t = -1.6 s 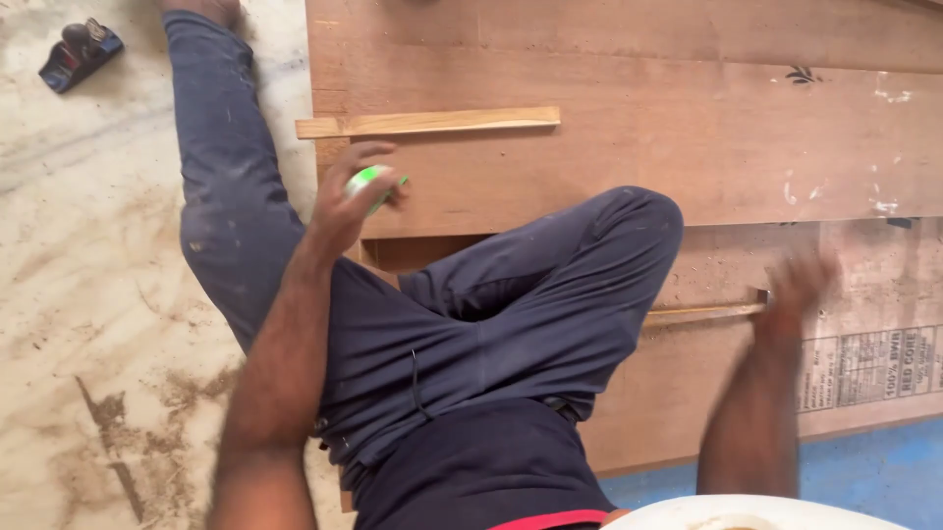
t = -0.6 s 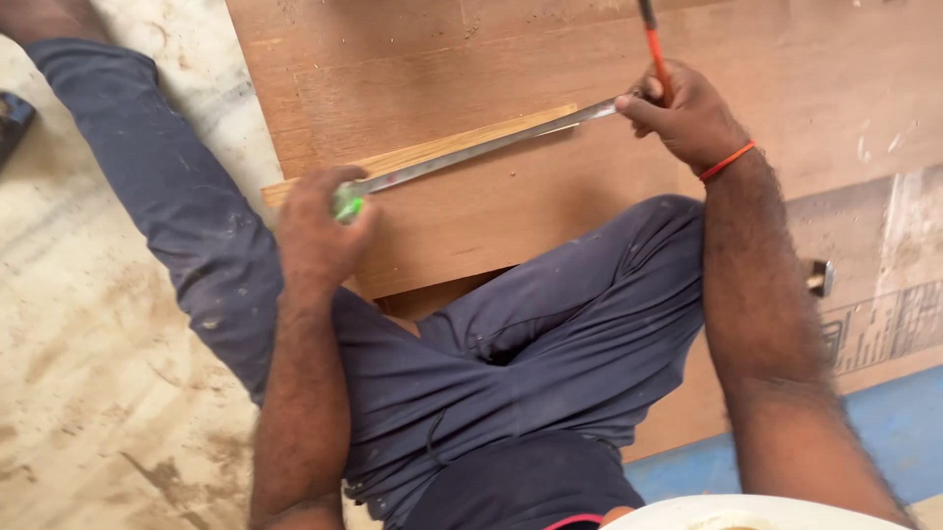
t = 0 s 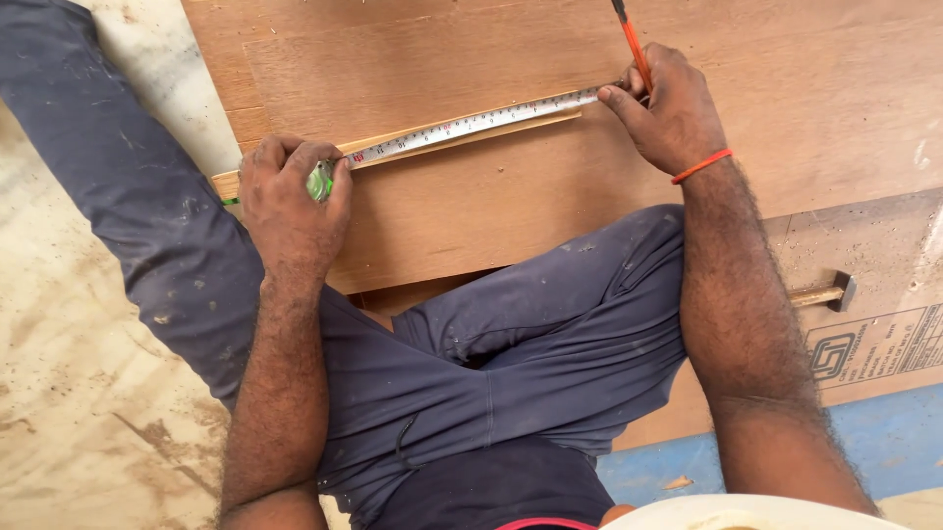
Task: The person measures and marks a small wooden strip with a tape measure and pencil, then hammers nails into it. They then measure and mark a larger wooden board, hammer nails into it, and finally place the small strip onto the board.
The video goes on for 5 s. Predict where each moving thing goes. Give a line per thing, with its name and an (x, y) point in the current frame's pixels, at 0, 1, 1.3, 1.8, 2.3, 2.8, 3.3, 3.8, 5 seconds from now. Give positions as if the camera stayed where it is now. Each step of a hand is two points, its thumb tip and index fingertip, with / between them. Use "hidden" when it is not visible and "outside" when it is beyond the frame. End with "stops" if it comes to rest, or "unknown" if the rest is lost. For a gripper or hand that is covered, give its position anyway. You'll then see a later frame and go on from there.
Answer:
orange and black pencil: (634, 44) (623, 47) (638, 37) (593, 101) (577, 105) (560, 106) (567, 106) (569, 116) (585, 121)
left hand: (340, 164)/(331, 154) (357, 170)/(346, 164) (356, 171)/(349, 168) stops
right hand: (604, 93)/(638, 97) (605, 96)/(634, 105) (606, 91)/(630, 96) (526, 105)/(525, 102) (536, 112)/(519, 120) (529, 122)/(516, 135) (531, 114)/(512, 121) (529, 121)/(519, 131) (556, 123)/(540, 127)

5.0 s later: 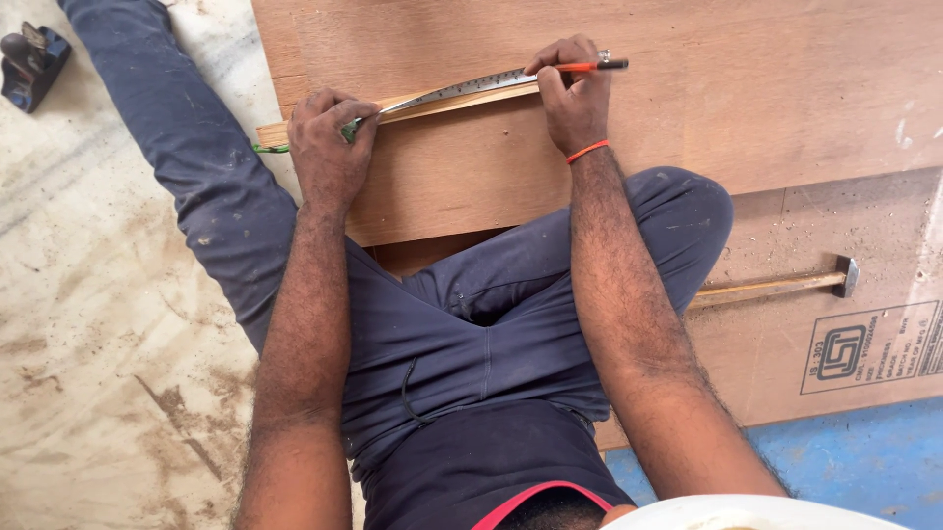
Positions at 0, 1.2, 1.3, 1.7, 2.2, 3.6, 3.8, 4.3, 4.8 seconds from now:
orange and black pencil: (576, 68) (576, 67) (574, 68) (574, 67) (574, 66) (451, 112) stops
left hand: (376, 116)/(372, 112) (377, 116)/(374, 112) (377, 116)/(375, 112) (378, 116)/(375, 111) (377, 114)/(374, 111) (376, 113)/(371, 111) (376, 113)/(371, 111) (375, 115)/(371, 112) (351, 92)/(351, 94)
right hand: (551, 71)/(538, 75) (539, 74)/(548, 71) (539, 75)/(547, 71) (539, 74)/(546, 71) (540, 73)/(545, 73) (422, 115)/(426, 109) stops

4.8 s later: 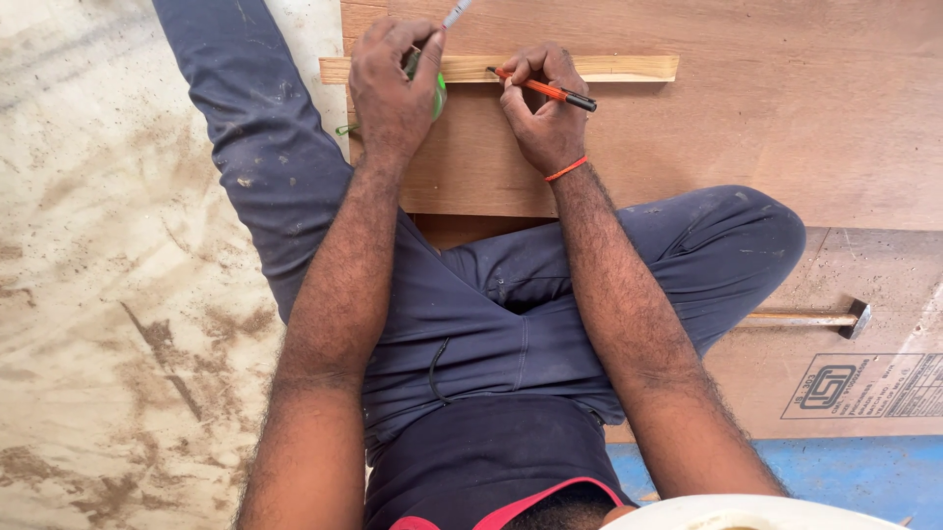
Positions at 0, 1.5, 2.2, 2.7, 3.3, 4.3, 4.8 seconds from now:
green tape measure: (427, 85) (425, 89) (427, 93) (426, 95) (558, 136) (807, 158) (802, 147)
orange and black pencil: (544, 88) (679, 65) (673, 67) (672, 64) (571, 131) (823, 129) (860, 54)
left hand: (440, 40)/(438, 42) (444, 45)/(440, 46) (446, 45)/(440, 46) (445, 44)/(441, 46) (572, 134)/(553, 94) outside outside
right hand: (513, 86)/(520, 82) (645, 58)/(657, 64) (640, 62)/(651, 65) (641, 57)/(652, 65) (548, 163)/(560, 86) (804, 139)/(865, 118) (796, 144)/(845, 120)

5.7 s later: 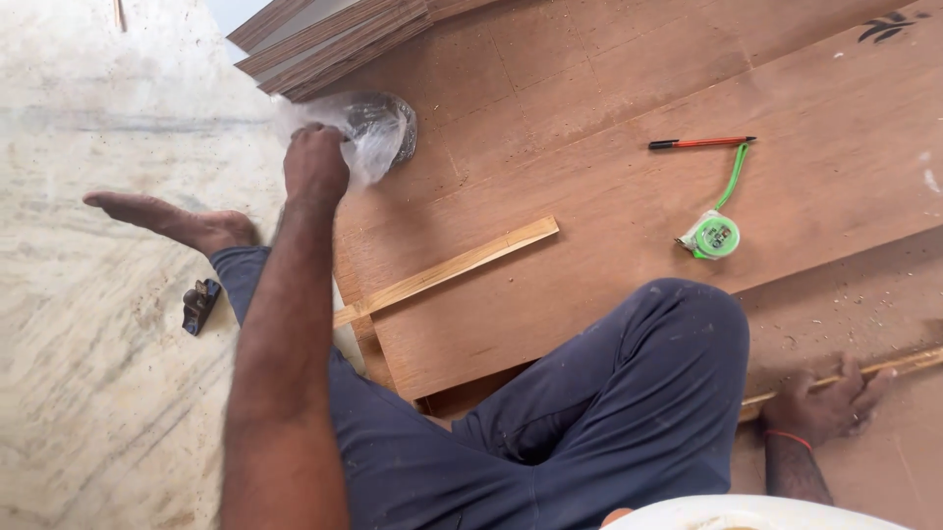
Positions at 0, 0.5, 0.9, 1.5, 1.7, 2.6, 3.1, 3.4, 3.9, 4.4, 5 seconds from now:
small wooden strip: (439, 275) (439, 275) (439, 275) (439, 275) (439, 275) (439, 275) (439, 275) (439, 275) (439, 275) (415, 269) (386, 266)
wooden-handled hammer: (855, 377) (855, 377) (855, 377) (855, 377) (855, 377) (852, 374) (857, 380) (851, 395) (869, 376) (523, 240) (605, 262)
left hand: (327, 146)/(343, 129) (389, 140)/(377, 132) (358, 126)/(360, 127) (363, 140)/(361, 138) (351, 143)/(349, 140) (433, 325)/(429, 310) (417, 351)/(416, 337) (392, 331)/(396, 321) (399, 308)/(403, 302) (399, 274)/(393, 274) (366, 286)/(367, 279)
right hand: (799, 369)/(847, 361) (811, 373)/(838, 356) (803, 370)/(831, 354) (802, 379)/(831, 361) (802, 374)/(825, 360) (804, 367)/(827, 357) (779, 375)/(811, 365) (823, 385)/(872, 385) (906, 311)/(887, 286) (530, 260)/(539, 266) (529, 265)/(540, 291)

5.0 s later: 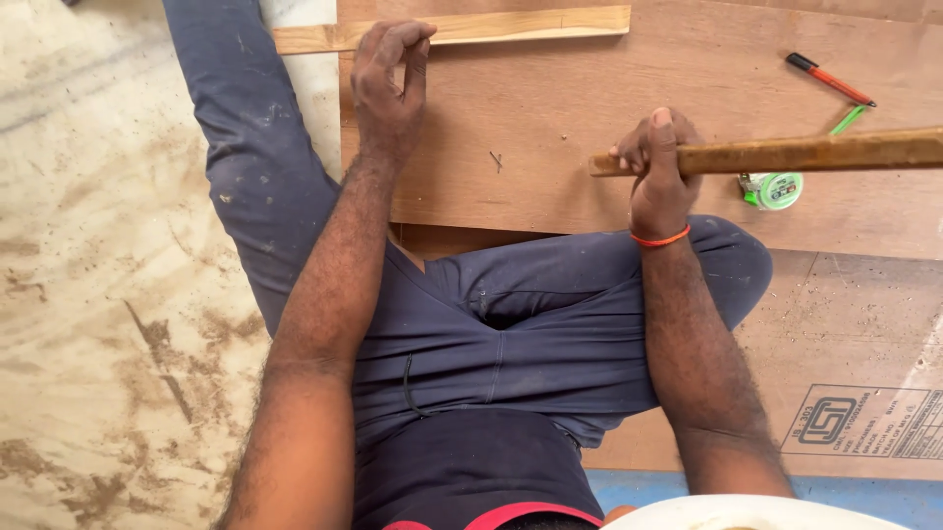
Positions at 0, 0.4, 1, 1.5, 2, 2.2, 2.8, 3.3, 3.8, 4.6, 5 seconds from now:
wooden-handled hammer: (825, 152) (820, 133) (803, 116) (838, 108) (888, 104) (893, 92) (889, 107) (873, 91) (841, 58) (660, 85) (663, 86)
left hand: (425, 41)/(431, 31) (431, 26)/(434, 17) (432, 28)/(433, 25) (467, 26)/(466, 29) (566, 21)/(571, 18) (564, 19)/(570, 17) (562, 21)/(569, 17) (564, 21)/(571, 17) (567, 21)/(572, 18) (562, 23)/outside (560, 25)/outside
right hand: (669, 118)/(655, 156) (713, 122)/(699, 156) (680, 119)/(665, 161) (688, 123)/(670, 159) (703, 121)/(685, 162) (707, 117)/(688, 159) (715, 120)/(694, 160) (701, 118)/(689, 158) (753, 116)/(740, 119) (663, 127)/(697, 137) (661, 129)/(693, 141)

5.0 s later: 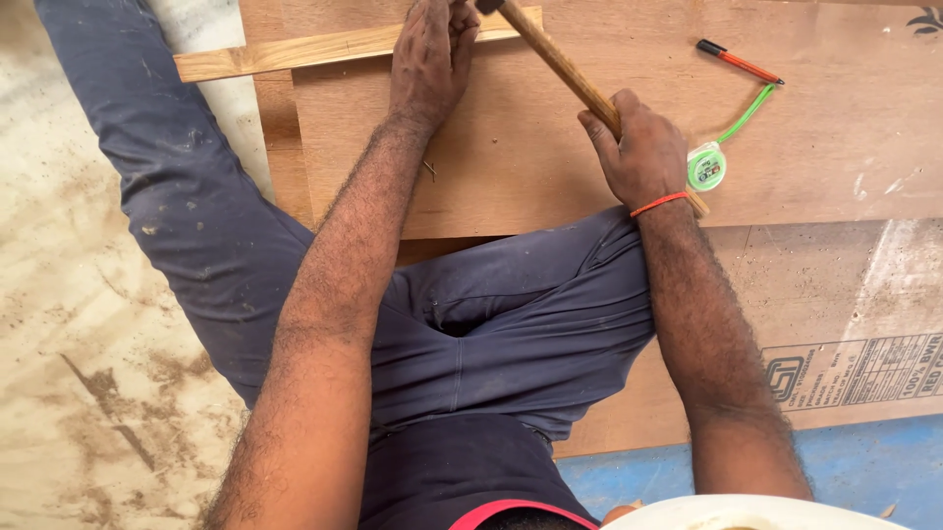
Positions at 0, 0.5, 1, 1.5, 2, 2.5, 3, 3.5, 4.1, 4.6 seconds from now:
wooden-handled hammer: (573, 78) (579, 70) (582, 71) (578, 82) (586, 47) (642, 32) (595, 39) (591, 42) (613, 9) (635, 9)
left hand: (469, 24)/outside (471, 23)/outside (469, 24)/outside (466, 45)/outside (460, 45)/(443, 8) (460, 44)/(448, 1) (460, 43)/outside (460, 44)/outside (459, 32)/outside (461, 25)/(462, 10)
right hand: (579, 120)/(612, 129) (583, 117)/(614, 128) (584, 118)/(608, 131) (584, 116)/(617, 125) (599, 98)/(625, 106) (616, 75)/(643, 93) (581, 88)/(609, 108) (585, 95)/(607, 116) (611, 75)/(637, 94) (625, 70)/(650, 95)

